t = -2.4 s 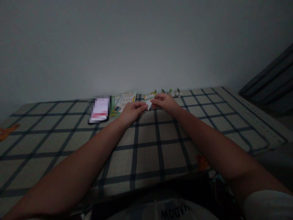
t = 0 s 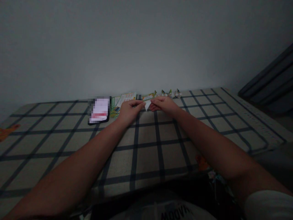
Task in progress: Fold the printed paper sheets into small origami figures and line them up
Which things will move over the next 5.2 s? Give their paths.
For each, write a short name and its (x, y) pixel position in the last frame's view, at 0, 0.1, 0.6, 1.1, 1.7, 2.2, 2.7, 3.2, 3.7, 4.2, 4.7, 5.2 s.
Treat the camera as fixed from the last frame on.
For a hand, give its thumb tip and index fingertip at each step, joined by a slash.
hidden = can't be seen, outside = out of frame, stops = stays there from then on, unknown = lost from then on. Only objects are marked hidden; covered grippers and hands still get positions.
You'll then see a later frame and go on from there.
left hand: (146, 104)/(145, 104) (146, 104)/(145, 104) (145, 103)/(144, 103) (147, 103)/(148, 106) (148, 103)/(151, 106) (147, 103)/(144, 107) (145, 104)/(140, 108) (148, 105)/(146, 105) (148, 104)/(146, 103) unknown
right hand: (147, 100)/(150, 106) (146, 103)/(149, 108) (145, 106)/(148, 111) (147, 108)/(149, 113) (146, 107)/(147, 110) (146, 104)/(151, 106) (146, 105)/(152, 107) (147, 107)/(152, 108) (145, 109)/(149, 110) (147, 103)/(150, 103) (150, 104)/(149, 100) (151, 104)/(149, 102)

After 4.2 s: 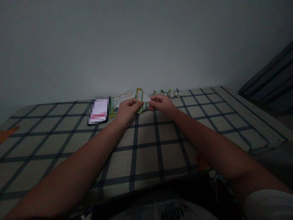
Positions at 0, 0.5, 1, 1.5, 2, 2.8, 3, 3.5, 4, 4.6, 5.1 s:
green and white folded printed paper: (143, 100) (144, 104) (145, 105) (147, 109) (147, 109) (145, 100) (145, 101) (145, 102) (144, 102) (146, 103) (146, 105)
right hand: (146, 103)/(149, 103) (149, 104)/(148, 100) (150, 104)/(148, 102) (147, 105)/(147, 103) (148, 105)/(149, 104) (147, 102)/(149, 100) (147, 103)/(149, 100) (148, 103)/(147, 95) (148, 103)/(144, 97) (149, 102)/(152, 102) (149, 104)/(150, 105)

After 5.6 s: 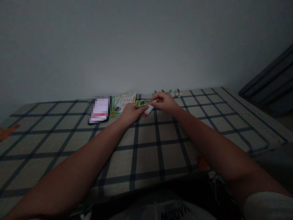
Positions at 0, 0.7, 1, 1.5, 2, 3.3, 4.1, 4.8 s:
left hand: (149, 108)/(145, 114) (148, 106)/(147, 107) (148, 105)/(146, 101) (145, 104)/(143, 96) (145, 103)/(141, 98) (142, 99)/(142, 94) (147, 104)/(147, 103) (148, 105)/(147, 105)

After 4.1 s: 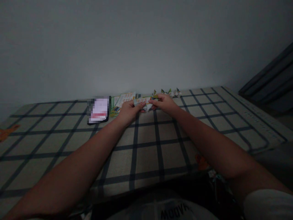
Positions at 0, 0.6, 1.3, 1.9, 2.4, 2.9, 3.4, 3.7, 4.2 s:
left hand: (146, 103)/(146, 103) (147, 105)/(146, 105) (145, 101)/(145, 104) (147, 104)/(145, 107) (141, 97)/(143, 103) (138, 95)/(141, 100) (146, 102)/(144, 101) stops
right hand: (148, 102)/(149, 102) (146, 105)/(151, 106) (148, 102)/(149, 101) (147, 104)/(150, 106) (148, 100)/(151, 104) (151, 96)/(152, 102) (149, 100)/(151, 104) (149, 101)/(152, 106) (152, 99)/(149, 96)

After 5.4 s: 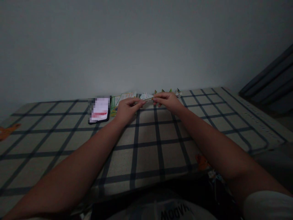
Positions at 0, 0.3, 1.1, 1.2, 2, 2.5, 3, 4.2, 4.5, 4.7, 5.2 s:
green and white folded printed paper: (146, 98) (147, 98) (147, 106) (147, 105) (148, 106) (147, 106) (147, 108) (144, 105) (143, 105) (142, 105) (144, 108)
left hand: (145, 103)/(144, 103) (146, 102)/(143, 98) (150, 107)/(149, 108) (150, 107)/(148, 107) (151, 108)/(149, 109) (149, 105)/(145, 108) (149, 106)/(143, 112) (142, 99)/(138, 107) (142, 98)/(136, 107) (138, 96)/(139, 102) (140, 99)/(142, 103)
right hand: (153, 100)/(151, 99) (152, 98)/(151, 99) (151, 102)/(149, 93) (151, 100)/(150, 99) (149, 105)/(150, 105) (149, 104)/(149, 106) (148, 108)/(150, 109) (149, 107)/(151, 110) stops

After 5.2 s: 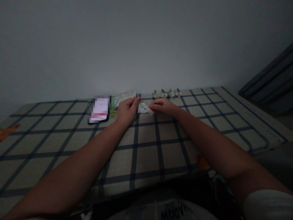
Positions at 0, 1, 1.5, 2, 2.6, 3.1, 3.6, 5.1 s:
green and white folded printed paper: (144, 108) (149, 104) (149, 103) (147, 103) (147, 101) (147, 103) (146, 105) (146, 106)
left hand: (140, 99)/(142, 103) (148, 104)/(147, 107) (146, 102)/(146, 103) (146, 102)/(144, 100) (150, 106)/(147, 100) (147, 106)/(145, 99) (147, 108)/(147, 99) (145, 101)/(144, 98)
right hand: (149, 108)/(150, 111) (150, 104)/(151, 102) (151, 100)/(150, 100) (149, 103)/(148, 103) (148, 105)/(150, 102) (148, 104)/(150, 102) (147, 108)/(147, 105) (148, 105)/(149, 106)

